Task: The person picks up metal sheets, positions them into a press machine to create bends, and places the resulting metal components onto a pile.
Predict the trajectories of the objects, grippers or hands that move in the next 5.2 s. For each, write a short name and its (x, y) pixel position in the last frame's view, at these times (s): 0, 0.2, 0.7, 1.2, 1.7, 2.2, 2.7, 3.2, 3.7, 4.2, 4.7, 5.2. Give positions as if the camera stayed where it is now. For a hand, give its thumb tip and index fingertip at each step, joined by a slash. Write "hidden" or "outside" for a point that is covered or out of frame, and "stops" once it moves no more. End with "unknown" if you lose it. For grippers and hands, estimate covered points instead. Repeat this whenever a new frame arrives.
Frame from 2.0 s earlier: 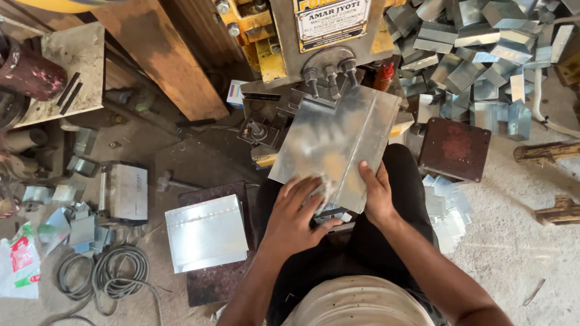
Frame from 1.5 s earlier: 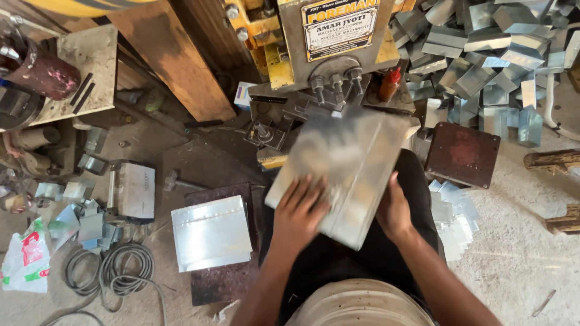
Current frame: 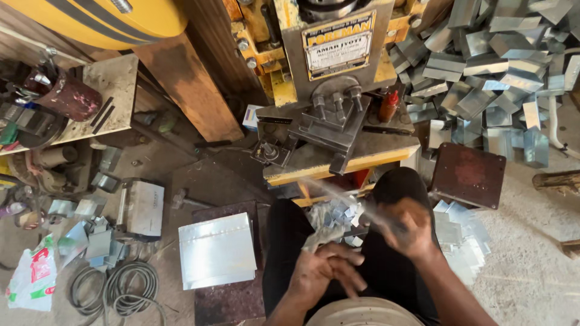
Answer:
galvanized metal sheet: (353, 205) (353, 198) (345, 169) (347, 188) (336, 190) (344, 166) (392, 171) (547, 212) (442, 242) stops
galvanized metal sheet: (217, 251) (217, 251) (217, 251) (217, 251) (217, 251) (217, 251) (217, 251) (217, 251) (217, 251) (217, 251) (199, 251) (195, 253)
left hand: (305, 254)/(341, 237) (302, 267)/(337, 231) (335, 215)/(338, 196) (332, 225)/(329, 212) (325, 225)/(323, 214) (331, 190)/(322, 179) (258, 202)/(249, 194) (244, 215)/(229, 202) (237, 233)/(223, 219) (213, 251)/(191, 258) (210, 272)/(203, 297) (216, 273)/(205, 297)
right hand: (374, 217)/(384, 205) (374, 220)/(371, 213) (377, 173)/(369, 168) (396, 189)/(368, 183) (367, 201)/(368, 186) (373, 164)/(375, 152) (405, 187)/(402, 170) (557, 236)/(577, 227) (428, 261)/(427, 264) (433, 223)/(429, 216) (393, 186)/(391, 181) (336, 209)/(333, 205)

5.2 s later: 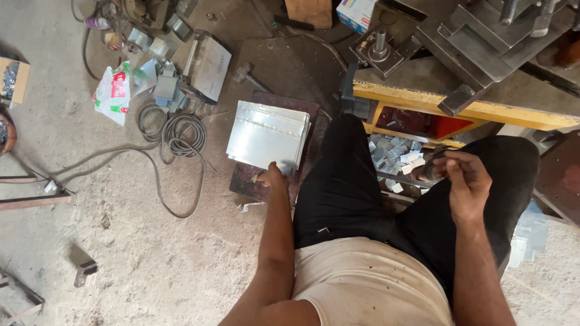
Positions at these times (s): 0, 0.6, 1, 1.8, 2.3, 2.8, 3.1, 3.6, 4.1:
galvanized metal sheet: (266, 137) (269, 136) (256, 114) (498, 127) (506, 114) (442, 147) (465, 138) (490, 114) (472, 155)
left hand: (274, 162)/(258, 177) (270, 153)/(259, 174) (257, 128)/(236, 129) (469, 162)/(468, 126) (469, 141)/(483, 133) (404, 177)/(408, 167) (442, 175)/(438, 156) (470, 131)/(452, 114) (450, 177)/(473, 166)
right hand: (450, 162)/(448, 155) (441, 162)/(436, 156) (440, 164)/(434, 159) (502, 161)/(507, 146) (532, 138)/(530, 123) (481, 197)/(477, 179) (525, 161)/(511, 149) (569, 148)/outside (534, 168)/outside

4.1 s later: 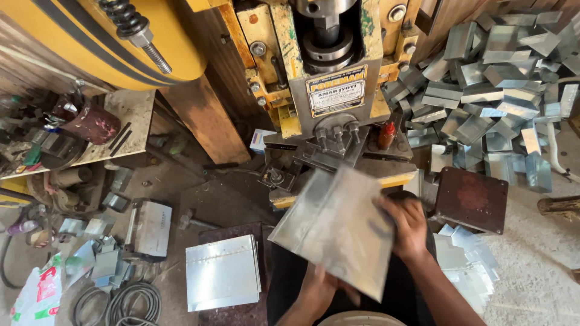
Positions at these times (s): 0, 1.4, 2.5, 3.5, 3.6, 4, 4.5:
galvanized metal sheet: (335, 230) (356, 212) (349, 176) (477, 243) (451, 256) stops
galvanized metal sheet: (223, 273) (223, 273) (223, 273) (223, 273) (223, 273) (223, 273) (210, 271)
left hand: (321, 254)/(339, 237) (321, 252)/(318, 246) (301, 202)/(305, 196) (235, 242)/(230, 225) (234, 239)/(231, 224) (260, 236)/(243, 225) (209, 293)/(199, 316)
right hand: (375, 222)/(381, 202) (371, 218)/(357, 213) (361, 183)/(365, 173) (490, 252)/(503, 256) (461, 261)/(476, 268) (481, 254)/(479, 254) unknown

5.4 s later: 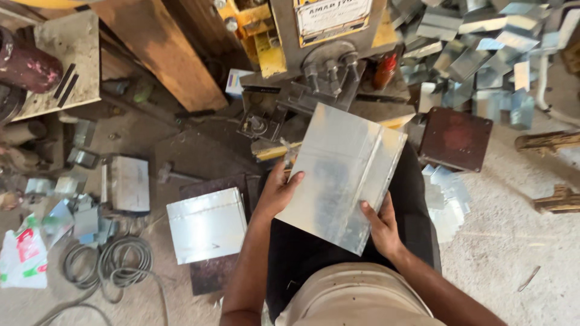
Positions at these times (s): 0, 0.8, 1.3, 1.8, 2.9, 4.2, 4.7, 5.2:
galvanized metal sheet: (341, 177) (342, 144) (321, 170) (334, 153) (357, 178) (343, 172) (336, 141) (344, 128)
left hand: (302, 173)/(294, 154) (328, 174)/(334, 164) (312, 213)/(313, 200) (334, 183)/(327, 168) (292, 224)/(331, 216) (323, 218)/(328, 204) (321, 167)/(314, 158) (295, 164)/(302, 154)
right hand: (364, 203)/(368, 185) (370, 146)/(371, 132) (370, 195)/(361, 179) (369, 143)/(367, 133) (377, 195)/(374, 184) (372, 192)/(375, 178) (373, 139)/(370, 128) (371, 141)/(371, 128)

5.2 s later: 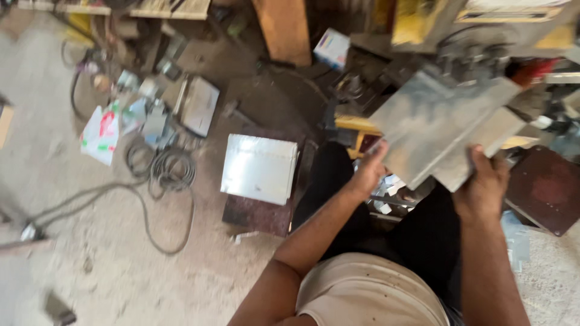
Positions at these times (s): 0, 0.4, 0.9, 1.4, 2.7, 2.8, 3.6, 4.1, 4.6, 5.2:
galvanized metal sheet: (446, 127) (527, 189) (513, 248) stops
galvanized metal sheet with black mark: (259, 168) (259, 168) (259, 168) (259, 168) (261, 167) (261, 164) (250, 128) (436, 163) (448, 140) (413, 171)
left hand: (378, 145)/(386, 138) (297, 143)/(290, 130) (287, 156)/(279, 136) (301, 157)/(292, 135) (297, 165)/(291, 143) (296, 163)/(285, 145) (248, 179)/(226, 174) (378, 152)/(372, 125) (402, 202)/(410, 181) (375, 203)/(374, 187)
right hand: (477, 151)/(482, 138) (579, 242)/(572, 239) (572, 273)/(579, 275) (515, 288)/(517, 288) (457, 233)/(460, 234) (457, 234)/(461, 235) (522, 198)/(519, 195) (434, 208)/(457, 188) (459, 168)/(471, 152) (440, 200)/(434, 184)

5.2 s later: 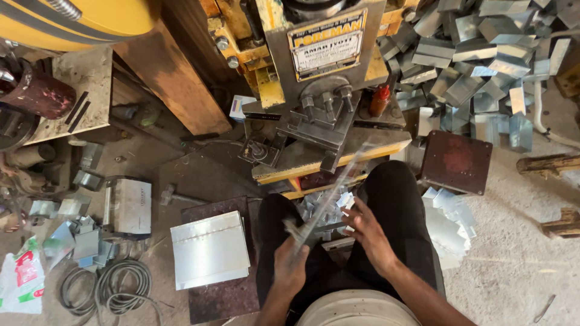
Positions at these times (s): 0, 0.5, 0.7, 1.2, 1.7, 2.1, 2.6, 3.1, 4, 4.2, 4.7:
galvanized metal sheet with black mark: (328, 201) (332, 176) (332, 170) (332, 183) (340, 190) (340, 159) (350, 170) (337, 177) (352, 168) (390, 179) (528, 203)
left hand: (311, 241)/(306, 226) (330, 209)/(322, 195) (332, 190)/(316, 177) (328, 215)/(320, 196) (314, 279)/(338, 240) (328, 211)/(333, 187) (330, 212)/(327, 206) (326, 217)/(321, 202) (253, 198)/(254, 189) (242, 208)/(225, 200) (237, 213)/(220, 194)
right hand: (361, 216)/(354, 202) (366, 186)/(362, 178) (374, 174)/(362, 167) (378, 179)/(373, 156) (366, 219)/(361, 210) (362, 167)/(360, 157) (395, 170)/(369, 164) (367, 194)/(366, 179) (387, 174)/(396, 155) (422, 199)/(443, 177) (558, 241)/outside

